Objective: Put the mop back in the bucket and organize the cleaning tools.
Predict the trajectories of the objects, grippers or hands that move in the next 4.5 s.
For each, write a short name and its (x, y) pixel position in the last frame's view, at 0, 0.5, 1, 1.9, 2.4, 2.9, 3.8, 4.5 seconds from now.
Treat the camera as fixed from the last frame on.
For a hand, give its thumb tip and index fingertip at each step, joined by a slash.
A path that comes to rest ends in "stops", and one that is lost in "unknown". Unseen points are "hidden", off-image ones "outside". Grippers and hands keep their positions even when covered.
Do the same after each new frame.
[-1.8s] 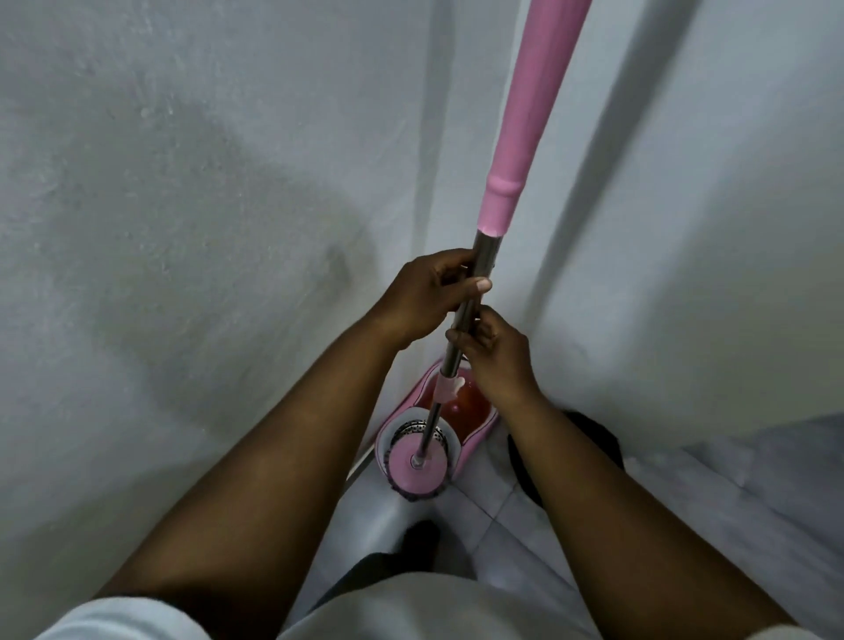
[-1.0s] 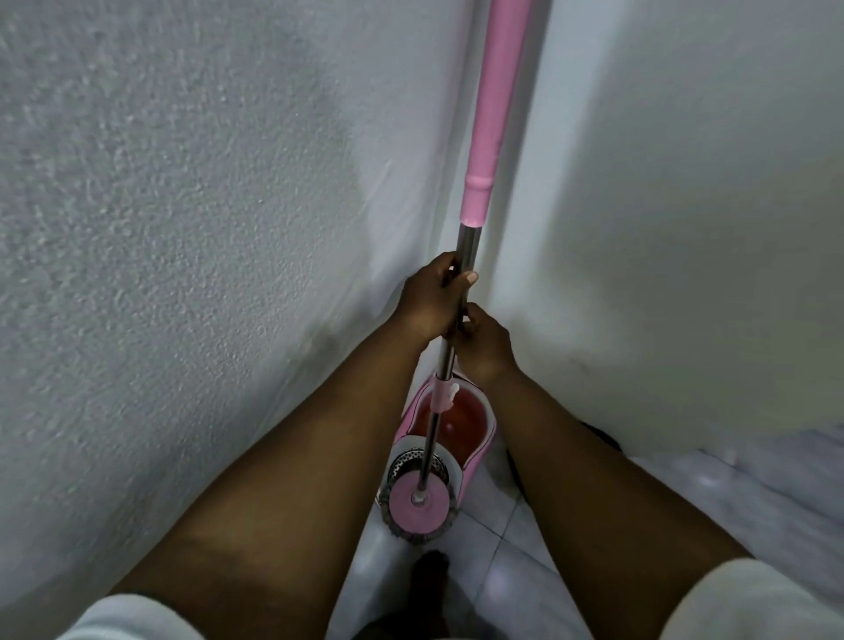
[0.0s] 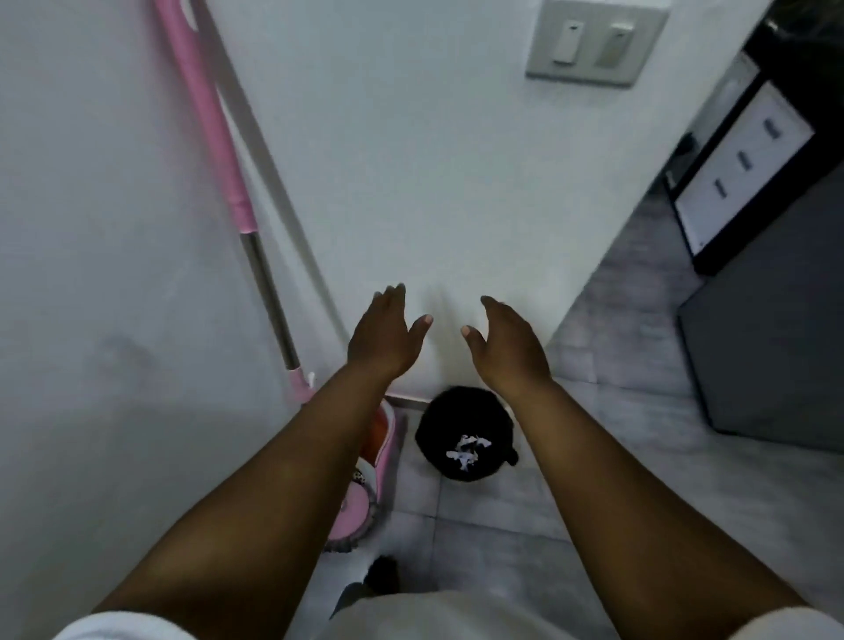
left hand: (426, 312)/(397, 283) (818, 423)/(781, 359) outside outside outside outside outside outside
right hand: (467, 323)/(486, 296) outside outside outside outside outside outside outside

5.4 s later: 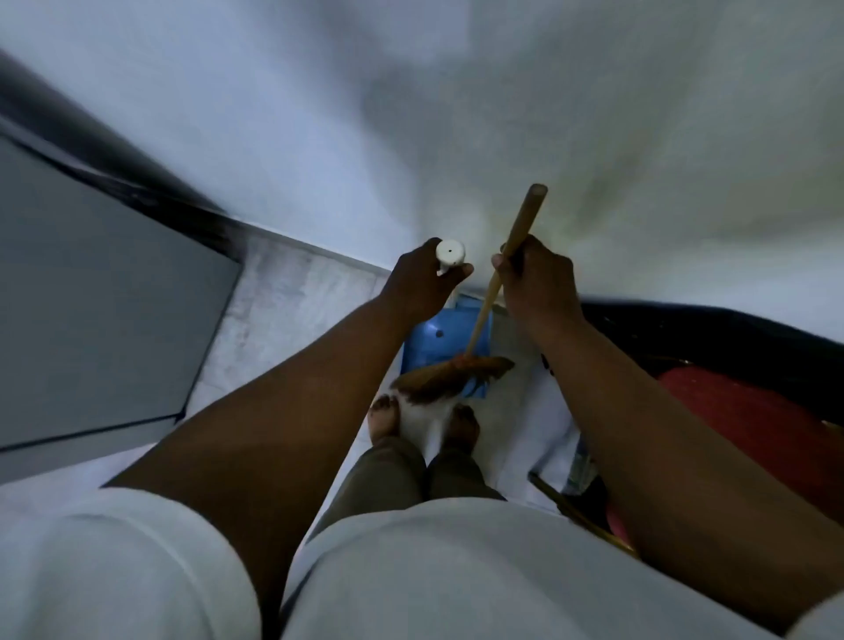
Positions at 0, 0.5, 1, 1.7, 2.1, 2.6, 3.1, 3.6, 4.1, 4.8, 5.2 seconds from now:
straw broom with wooden handle: (484, 314) (383, 337) (233, 403) (65, 582) outside outside outside outside outside outside outside
blue dustpan with white handle: (443, 329) (370, 362) (265, 426) (150, 578) outside outside outside outside outside outside outside
left hand: (469, 269)/(448, 260) (298, 339)/(284, 333) outside outside outside outside outside outside outside outside outside
right hand: (497, 250)/(505, 253) (271, 329)/(302, 326) outside outside outside outside outside outside outside outside outside

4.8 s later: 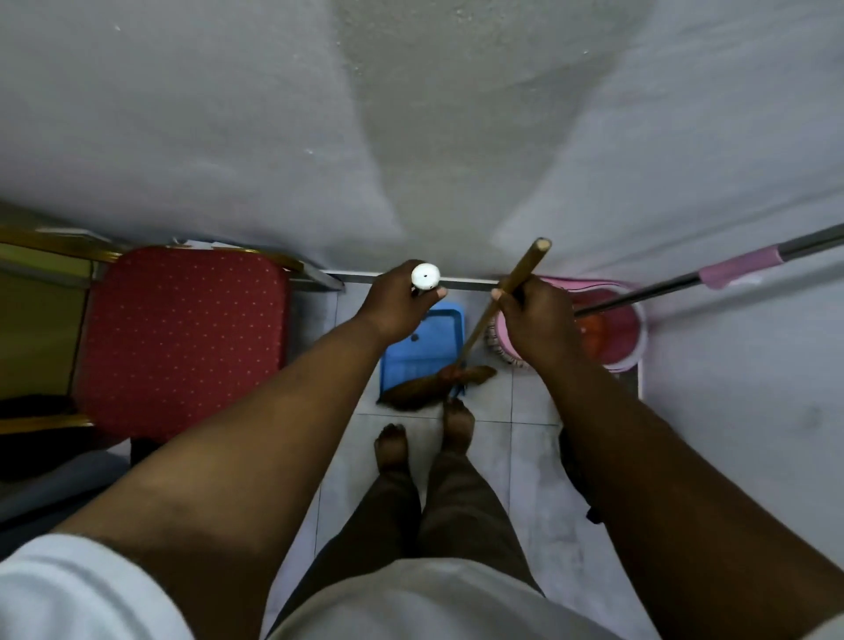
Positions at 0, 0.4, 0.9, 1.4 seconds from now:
straw broom with wooden handle: (476, 333) (478, 299) (477, 276) (475, 279)
blue dustpan with white handle: (423, 338) (437, 305) (442, 288) (440, 296)
left hand: (444, 291)/(431, 279) (457, 260)/(444, 249) (463, 237)/(449, 226) (451, 220)/(432, 211)
right hand: (499, 288)/(502, 290) (493, 248)/(495, 252) (485, 222)/(491, 229) (486, 215)/(494, 221)

